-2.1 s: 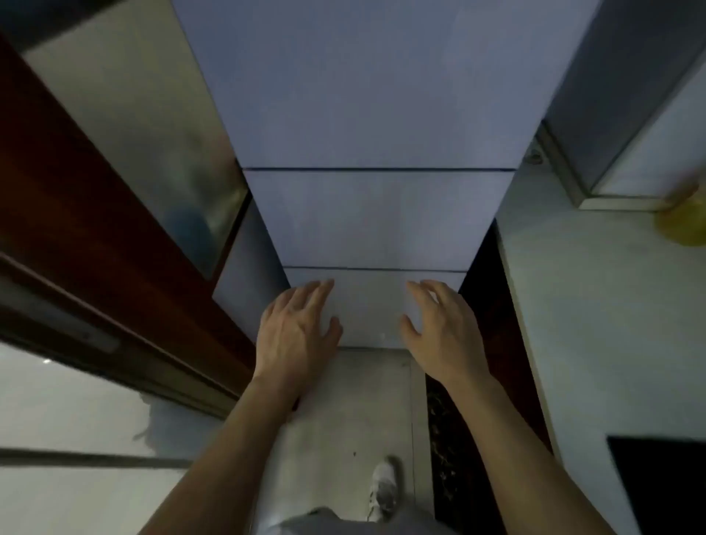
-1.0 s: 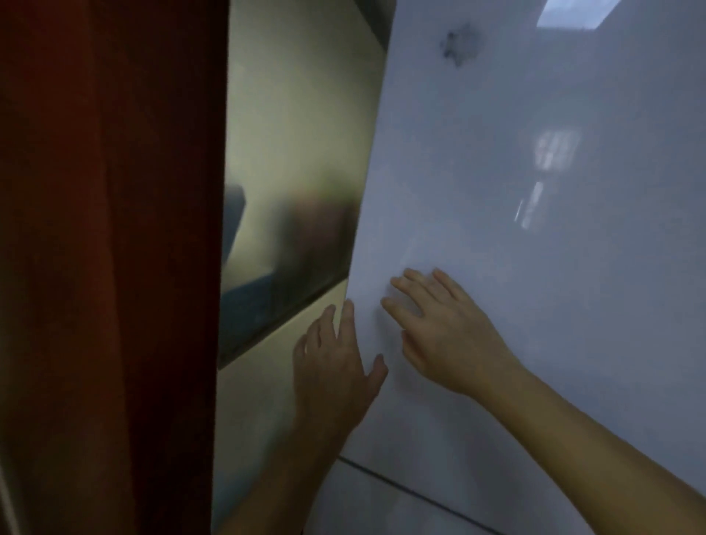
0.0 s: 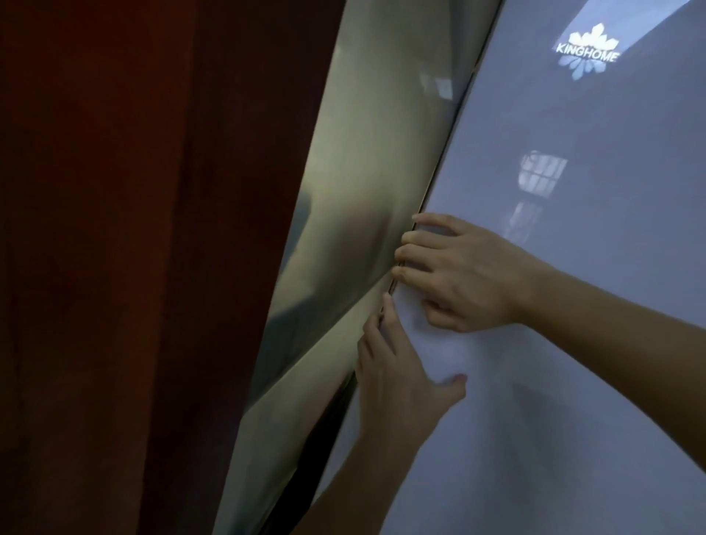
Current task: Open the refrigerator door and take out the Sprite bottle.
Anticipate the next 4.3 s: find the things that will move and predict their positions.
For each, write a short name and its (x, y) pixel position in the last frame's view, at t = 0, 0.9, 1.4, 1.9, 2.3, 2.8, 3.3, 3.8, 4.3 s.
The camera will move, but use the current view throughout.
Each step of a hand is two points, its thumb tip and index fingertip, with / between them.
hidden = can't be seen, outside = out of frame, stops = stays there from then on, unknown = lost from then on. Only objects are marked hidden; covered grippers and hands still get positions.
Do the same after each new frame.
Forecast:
white upper refrigerator door: (563, 276) outside outside outside outside stops
left hand: (468, 379)/(384, 299) outside unknown

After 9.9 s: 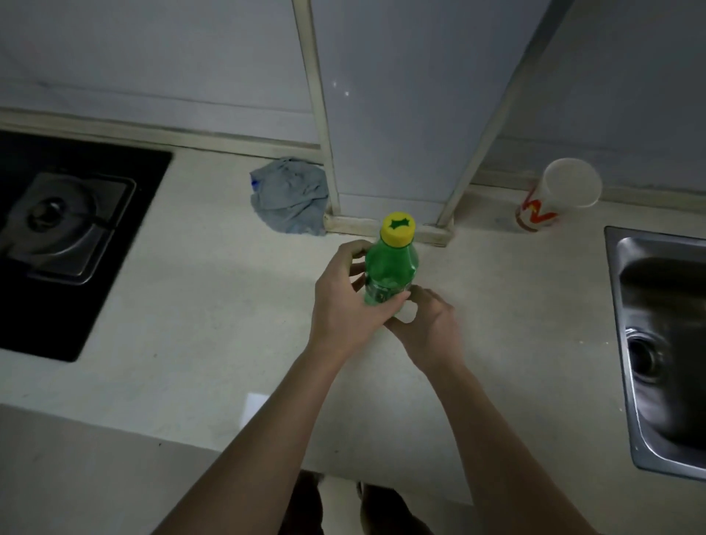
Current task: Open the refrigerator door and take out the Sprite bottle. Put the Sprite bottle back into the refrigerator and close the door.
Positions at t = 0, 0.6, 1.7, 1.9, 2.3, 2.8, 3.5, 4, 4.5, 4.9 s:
green Sprite bottle: (390, 268) (383, 283) stops
yellow bottle cap: (398, 228) (389, 253) (398, 251) stops
left hand: (409, 295)/(376, 249) (395, 308)/(371, 263) (217, 360)/(211, 315) (126, 386)/(118, 342) outside unknown
right hand: (381, 315)/(397, 291) (378, 323)/(392, 306) (255, 357)/(270, 320) (172, 368)/(183, 327) outside unknown

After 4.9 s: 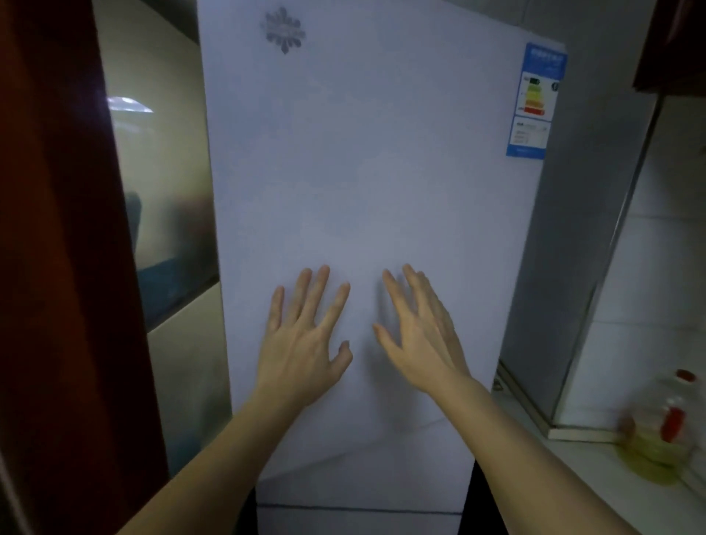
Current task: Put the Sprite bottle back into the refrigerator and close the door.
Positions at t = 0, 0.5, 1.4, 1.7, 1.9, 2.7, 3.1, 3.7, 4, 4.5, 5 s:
white upper refrigerator door: (370, 226) (350, 219) (361, 203) (359, 225) (359, 225) (359, 225) hidden hidden hidden hidden hidden
left hand: (345, 344)/(339, 286) (325, 308)/(321, 267) (330, 298)/(322, 259) (350, 331)/(345, 295) (373, 386)/(369, 352) outside outside unknown
right hand: (377, 323)/(393, 271) (359, 300)/(372, 262) (364, 294)/(369, 258) (378, 329)/(382, 295) (397, 387)/(403, 356) outside outside unknown

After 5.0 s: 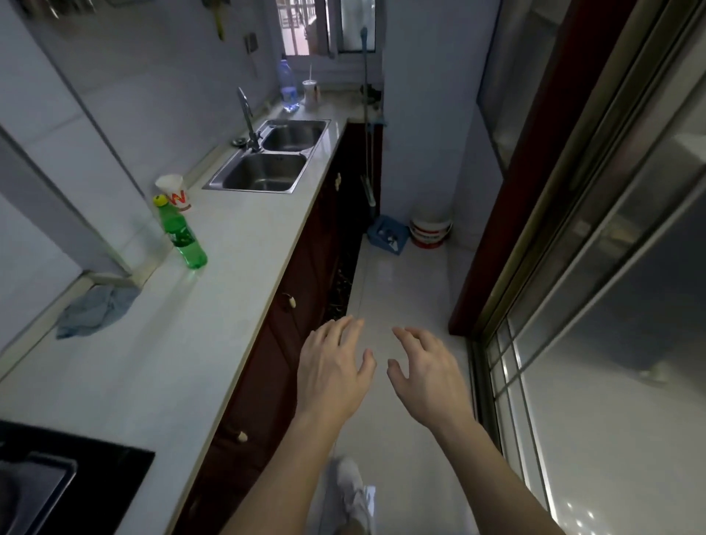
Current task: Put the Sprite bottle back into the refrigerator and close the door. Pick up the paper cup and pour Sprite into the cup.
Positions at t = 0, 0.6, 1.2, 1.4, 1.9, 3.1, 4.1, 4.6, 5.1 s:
white paper cup with red logo: (173, 191) (173, 191) (173, 191) (173, 191) (173, 191) (173, 191) (191, 178) (223, 216) (228, 229)
left hand: (365, 352)/(356, 324) (343, 213)/(337, 204) (320, 178)/(312, 171) (311, 168)/(301, 163) (261, 173)/(247, 178) (192, 192)/(161, 201) (211, 183)/(187, 185) (244, 219)/(220, 225) (249, 240)/(224, 243)
right hand: (392, 360)/(399, 330) (365, 221)/(369, 208) (336, 176)/(335, 166) (329, 162)/(325, 154) (273, 180)/(263, 175) (202, 197)/(192, 193) (213, 202)/(205, 196) (253, 248)/(243, 240) (256, 263)/(240, 254)

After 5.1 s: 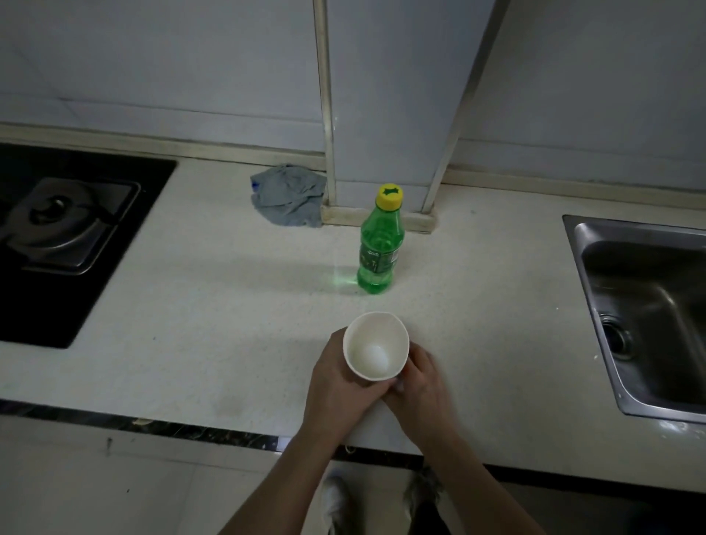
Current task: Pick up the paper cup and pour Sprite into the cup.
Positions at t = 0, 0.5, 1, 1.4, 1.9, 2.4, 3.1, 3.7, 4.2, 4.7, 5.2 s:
green Sprite bottle: (379, 244) (379, 244) (382, 244) (387, 223) (387, 150) (369, 128) (361, 98) (348, 132) (343, 155) (337, 173) (308, 325)
yellow bottle cap: (389, 196) (389, 196) (390, 195) (388, 162) (404, 11) outside outside outside outside (428, 41) (465, 331)
white paper cup with red logo: (376, 347) (377, 330) stops
left hand: (397, 382)/(365, 337) (325, 327)/(308, 289) (409, 261)/(383, 226) (415, 217)/(392, 201) (424, 150)/(417, 109) (449, 122)/(413, 55) (434, 76)/(393, 10) (402, 115)/(381, 59) (394, 137)/(391, 65) (376, 193)/(341, 116) (338, 348)/(322, 286)
right hand: (377, 391)/(386, 356) (432, 327)/(443, 296) (362, 179)/(398, 185) (347, 134)/(411, 166) outside/(437, 7) outside outside outside outside (385, 34)/(393, 26) (456, 351)/(464, 335)

